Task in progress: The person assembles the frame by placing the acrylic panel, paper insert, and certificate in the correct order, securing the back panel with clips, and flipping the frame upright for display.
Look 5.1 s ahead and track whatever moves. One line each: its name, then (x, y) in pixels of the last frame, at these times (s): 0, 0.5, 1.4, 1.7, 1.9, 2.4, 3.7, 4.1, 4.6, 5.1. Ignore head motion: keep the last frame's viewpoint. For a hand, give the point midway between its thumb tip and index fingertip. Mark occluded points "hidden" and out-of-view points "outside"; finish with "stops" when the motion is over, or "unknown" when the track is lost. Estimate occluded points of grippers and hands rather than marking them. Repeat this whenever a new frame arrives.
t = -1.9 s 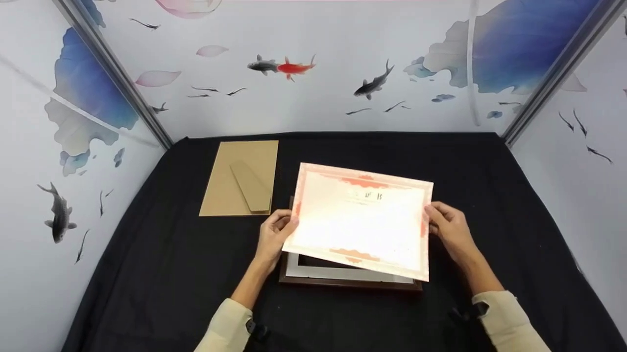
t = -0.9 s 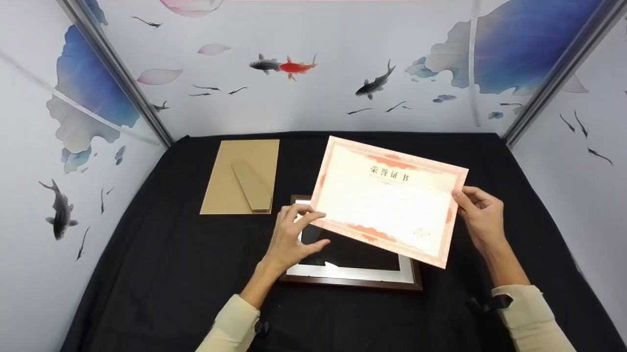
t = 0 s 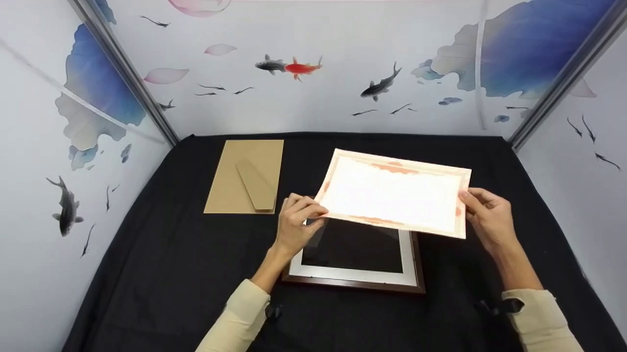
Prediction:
red-bordered certificate: (394, 192) (397, 201) (374, 242) (384, 220) (376, 188) (370, 176) (391, 183) (415, 206) (410, 194) (395, 184)
left hand: (333, 214) (325, 200) (327, 193) (325, 197) (323, 205) (326, 213) (310, 207) (301, 196) (313, 199) (310, 193)
right hand: (462, 194) (484, 197) (475, 204) (474, 207) (468, 209) (454, 214) (433, 218) (447, 208) stops

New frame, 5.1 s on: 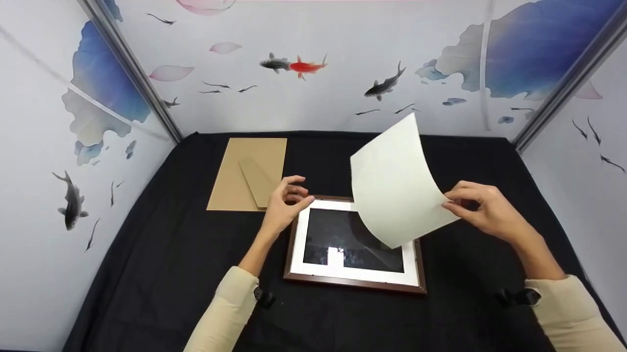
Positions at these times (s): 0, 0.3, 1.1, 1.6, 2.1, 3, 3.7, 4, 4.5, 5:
red-bordered certificate: (398, 184) (387, 188) (377, 202) (372, 214) (363, 219) (357, 240) stops
left hand: (313, 191) (309, 182) (317, 194) (312, 208) (305, 219) (305, 242) (299, 242) stops
right hand: (448, 208) (443, 212) (445, 210) (441, 205) (420, 225) (415, 242) (420, 249) stops

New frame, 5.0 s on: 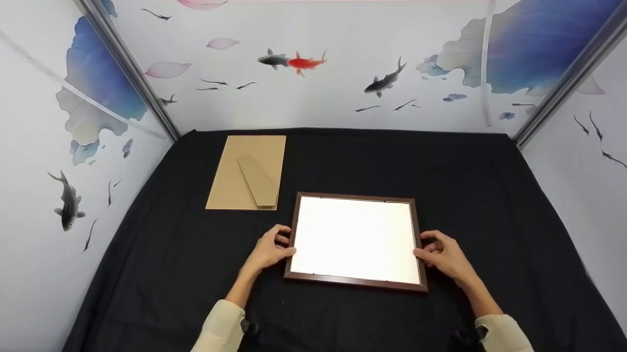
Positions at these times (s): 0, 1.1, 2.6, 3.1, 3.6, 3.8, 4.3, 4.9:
brown back panel with stand: (247, 172) (247, 172) (238, 163) (241, 118) (270, 92) (308, 98) (348, 130) (355, 142)
left hand: (298, 241) (271, 197) (258, 199) (258, 190) (274, 181) (291, 185) (317, 201) (315, 207)
right hand: (421, 244) (420, 246) (420, 245) (420, 246) (427, 245) (432, 233) (448, 180) (426, 167)

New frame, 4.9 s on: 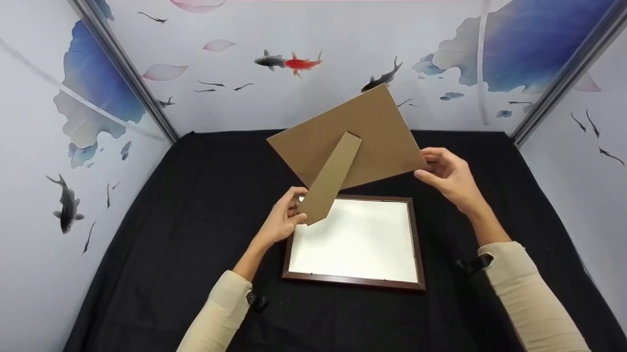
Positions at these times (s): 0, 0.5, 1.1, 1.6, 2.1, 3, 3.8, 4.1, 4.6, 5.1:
brown back panel with stand: (351, 142) (354, 145) (373, 156) (377, 179) (361, 205) (356, 235) stops
left hand: (312, 207) (309, 201) (309, 195) (318, 204) (307, 219) (303, 246) (303, 247) (303, 246) (298, 233) (297, 233)
right hand: (422, 166) (421, 173) (436, 190) (436, 219) (421, 245) (418, 266) (418, 265) (420, 263) (421, 254) (422, 251)

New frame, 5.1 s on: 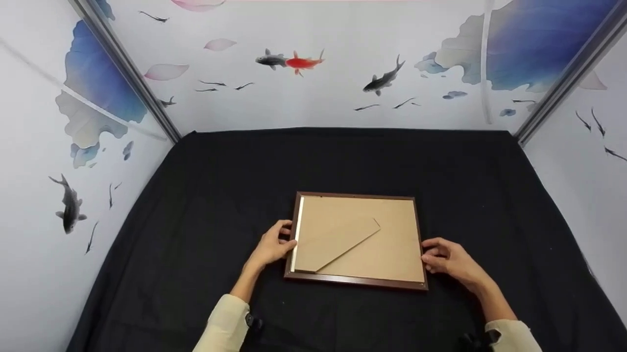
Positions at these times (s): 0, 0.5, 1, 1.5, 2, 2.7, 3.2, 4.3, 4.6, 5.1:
brown back panel with stand: (360, 237) (359, 232) (359, 215) stops
dark wooden picture frame: (356, 239) (356, 234) (356, 216) stops
left hand: (299, 233) (299, 228) (302, 210) (301, 209) (302, 209) (302, 213) (302, 219) stops
right hand: (425, 251) (422, 243) (419, 222) (419, 223) (416, 223) (417, 226) (418, 225) (415, 222) (415, 219) (393, 240)

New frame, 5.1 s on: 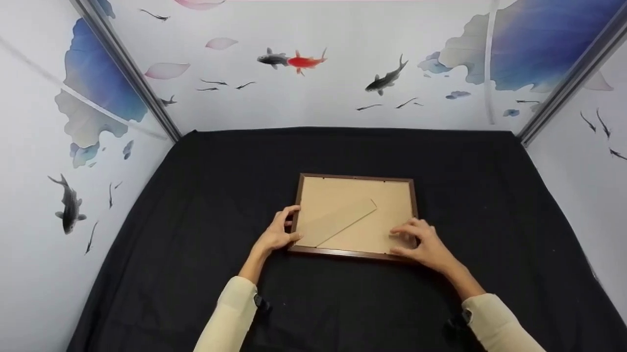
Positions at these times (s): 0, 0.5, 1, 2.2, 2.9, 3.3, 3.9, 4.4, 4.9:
right hand: (395, 241) (388, 245) (386, 241) (386, 239) (402, 221) (398, 209) (388, 196) stops

